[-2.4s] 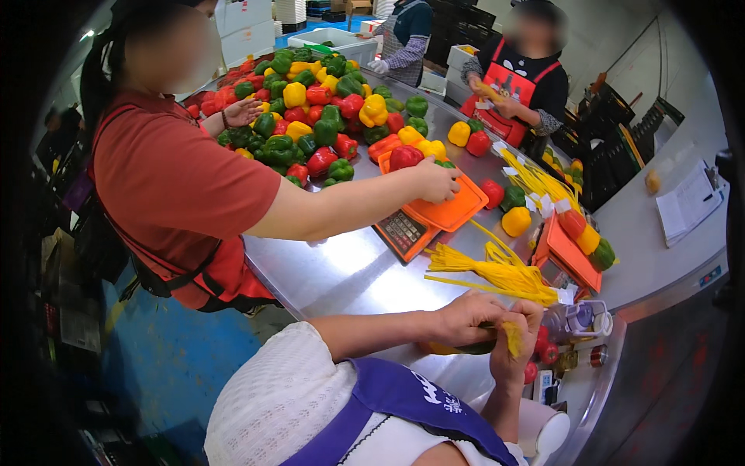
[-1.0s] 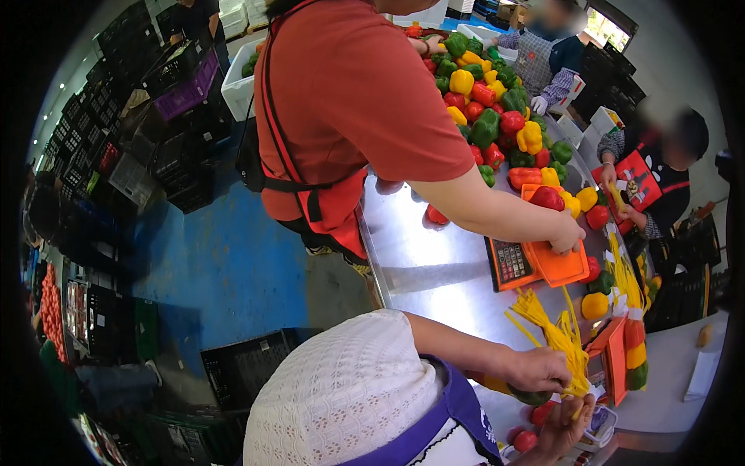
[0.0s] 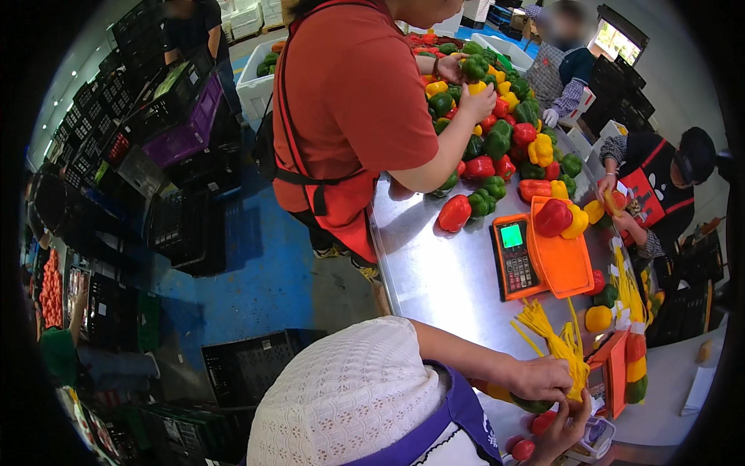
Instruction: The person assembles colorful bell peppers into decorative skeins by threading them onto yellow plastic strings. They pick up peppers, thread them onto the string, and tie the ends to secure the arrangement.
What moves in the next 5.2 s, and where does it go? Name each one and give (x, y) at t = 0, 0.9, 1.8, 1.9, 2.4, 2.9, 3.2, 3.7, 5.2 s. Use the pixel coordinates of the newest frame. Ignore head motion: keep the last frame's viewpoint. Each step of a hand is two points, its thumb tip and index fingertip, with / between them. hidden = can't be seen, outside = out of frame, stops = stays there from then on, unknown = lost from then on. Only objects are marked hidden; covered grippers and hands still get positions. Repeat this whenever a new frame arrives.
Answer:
net sleeve packed with three bell peppers: (517, 394) (510, 401) (501, 389) (504, 386) (511, 384) (511, 389) stops
left hand: (558, 402)/(558, 397) (553, 413)/(556, 410) (546, 418)/(556, 415) (548, 411)/(555, 404) (565, 384)/(560, 377) (541, 390)/(541, 384) (542, 390)/(548, 383) (541, 391)/(546, 387) (541, 391)/(547, 391)
right hand: (570, 405)/(585, 391) (571, 412)/(583, 403) (565, 403)/(567, 399) (565, 402)/(570, 401) (557, 404)/(573, 391) (550, 395)/(562, 384) (546, 395)/(556, 388) (543, 397)/(547, 397) (547, 395)/(551, 393)

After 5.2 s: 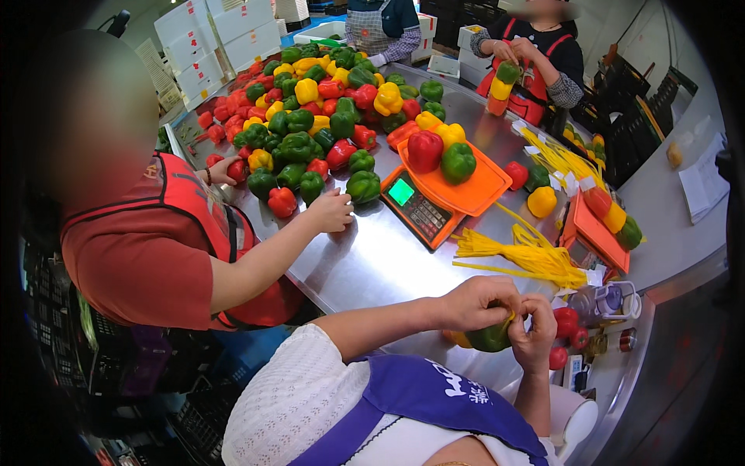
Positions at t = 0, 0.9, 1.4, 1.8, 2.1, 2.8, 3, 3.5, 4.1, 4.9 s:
net sleeve packed with three bell peppers: (475, 337) (506, 327) (508, 313) (485, 301) (517, 294) (613, 228) stops
yellow mesh sleeve with white label: hidden hidden hidden hidden hidden (528, 228) (528, 228) (575, 224) (518, 255) (488, 318)
yellow mesh sleeve with white label: hidden hidden hidden hidden hidden hidden hidden hidden (516, 221) (494, 285)
left hand: (506, 316)/(512, 313) (505, 315)/(507, 310) (489, 347)/(499, 277) (500, 276)/(491, 244) (507, 266)/(498, 244) (442, 299)/(441, 303) (443, 303)/(441, 305) (445, 302)/(442, 305) (501, 269)/(509, 270) (486, 326)/(482, 333)
right hand: (519, 313)/(521, 310) (530, 308)/(540, 302) (540, 309)/(549, 299) (474, 328)/(488, 297) (512, 317)/(503, 295) (579, 229)/(578, 228) (555, 251)/(559, 249) (579, 244)/(581, 242) (527, 277)/(529, 276) (491, 321)/(493, 319)

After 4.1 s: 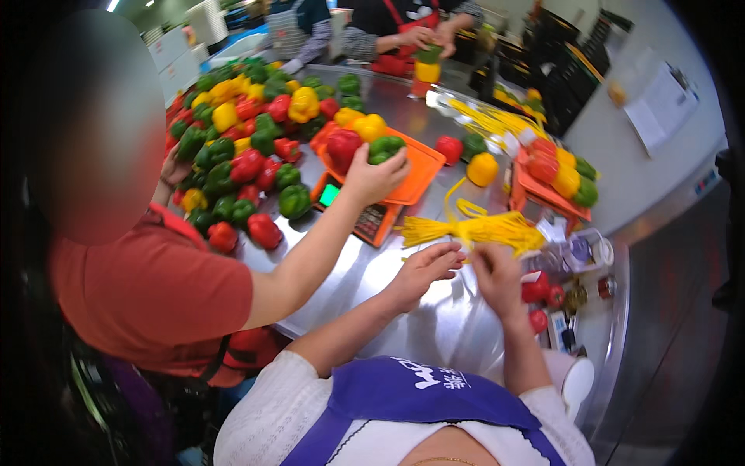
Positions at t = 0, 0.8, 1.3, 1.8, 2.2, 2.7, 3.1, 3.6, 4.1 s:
yellow mesh sleeve with white label: (461, 235) (449, 304) (449, 306) (450, 298) (461, 304) (462, 309) (450, 313) (451, 303) (452, 304)
yellow mesh sleeve with white label: (451, 200) (447, 268) stops
left hand: (447, 254)/(457, 252) (449, 312)/(448, 319) (449, 312)/(450, 305) (447, 297)/(447, 299) (453, 313)/(455, 307) (455, 317)/(453, 318) (453, 296)/(453, 294) (454, 304)/(453, 302) (457, 307)/(455, 306)
right hand: (477, 254)/(479, 253) (454, 306)/(455, 303) (453, 305)/(457, 303) (453, 302)/(459, 294) (479, 293)/(478, 292) (481, 294)/(481, 291) (466, 301)/(468, 295) (458, 307)/(458, 304) (459, 306)/(463, 302)

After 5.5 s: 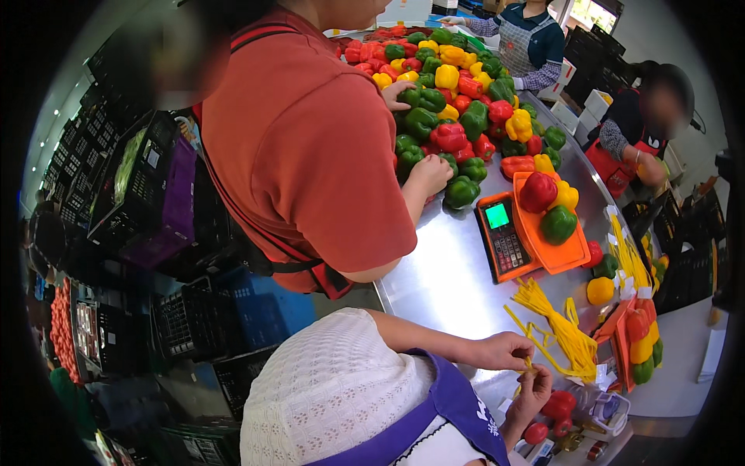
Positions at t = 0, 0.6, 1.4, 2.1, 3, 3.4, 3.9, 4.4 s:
yellow mesh sleeve with white label: (527, 367) (504, 371) (508, 358) (510, 366) (509, 356) (508, 370) (505, 369) (503, 363)
yellow mesh sleeve with white label: (530, 338) (547, 345) (557, 356) (555, 353) (554, 364) (554, 356) (551, 353) (547, 359)
left hand: (522, 369)/(524, 363) (509, 369)/(507, 365) (518, 350)/(517, 347) (513, 353)/(515, 352) (522, 339)/(523, 339) (508, 358)/(509, 355) (509, 364)/(507, 362) (516, 349)/(518, 350)
right hand: (531, 371)/(533, 368) (534, 372)/(531, 367) (534, 364)/(528, 362) (536, 362)/(530, 361) (522, 366)/(523, 361) (539, 369)/(536, 366) (539, 364)/(537, 360) (528, 359)/(525, 354)

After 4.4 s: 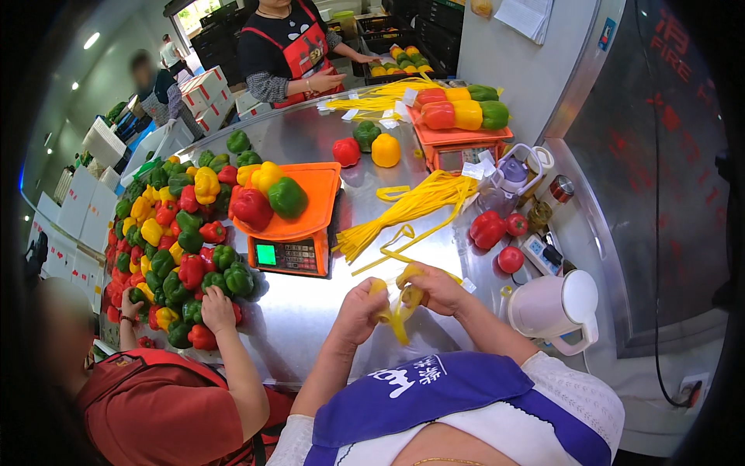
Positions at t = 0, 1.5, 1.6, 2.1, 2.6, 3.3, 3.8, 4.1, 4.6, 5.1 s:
yellow mesh sleeve with white label: (399, 306) (393, 298) (393, 294) (340, 143) (287, 159) (445, 264) (457, 258) (440, 261) stops
yellow mesh sleeve with white label: (410, 261) (384, 260) (382, 258) (396, 253) (396, 253) (396, 253) (396, 253) (405, 245) (406, 257) (394, 257)
red bell pepper: (251, 209) (251, 209) (251, 209) (251, 209) (252, 201) (389, 286) (394, 298) stops
yellow bell pepper: (268, 178) (268, 178) (268, 178) (268, 178) (270, 178) (418, 271) (423, 280) stops
green bell pepper: (287, 198) (287, 198) (287, 198) (287, 198) (298, 209) (415, 317) (416, 327) stops
left hand: (385, 294)/(389, 288) (384, 294)/(389, 294) (380, 290)/(383, 290) (244, 221)/(227, 226) (251, 198)/(239, 206) (397, 291)/(375, 272) (412, 262)/(399, 262) (415, 257)/(406, 264) (408, 275)/(402, 275) (381, 243)/(377, 240)
right hand: (407, 275)/(401, 275) (401, 269)/(395, 269) (396, 265)/(391, 263) (339, 144)/(327, 131) (286, 162)/(281, 159) (443, 267)/(440, 255) (458, 262)/(455, 252) (442, 268)/(443, 254) (443, 268)/(443, 255) (451, 243)/(439, 235)

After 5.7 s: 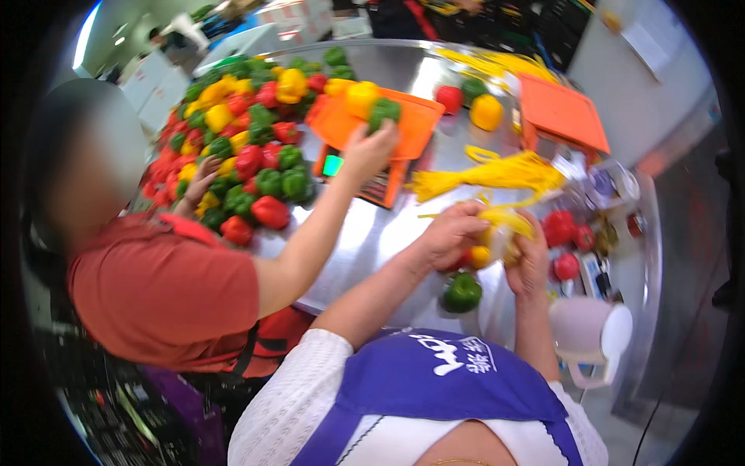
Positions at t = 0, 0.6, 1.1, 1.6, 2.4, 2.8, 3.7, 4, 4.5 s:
yellow mesh sleeve with white label: (504, 226) (504, 218) (445, 252) (445, 244) (490, 239) (488, 244) (493, 245) (498, 253) (474, 283)
red bell pepper: (456, 259) (456, 259) (444, 254) (446, 247) (494, 235) (491, 239) (496, 242) (500, 248) (479, 276)
yellow bell pepper: (478, 254) (478, 254) (478, 254) (478, 254) (478, 254) (485, 258) (484, 261) (483, 271) (464, 299)
left hand: (483, 221)/(494, 215) (490, 222)/(496, 216) (434, 225)/(439, 224) (433, 222)/(444, 225) (477, 212)/(481, 214) (472, 217)/(471, 221) (470, 226)/(468, 226) (475, 228)/(475, 225) (456, 261)/(458, 269)
right hand: (515, 236)/(517, 212) (532, 201)/(524, 190) (465, 242)/(465, 241) (461, 236)/(464, 235) (521, 229)/(520, 239) (512, 235)/(506, 242) (503, 236)/(499, 239) (512, 241)/(505, 243) (495, 277)/(490, 280)

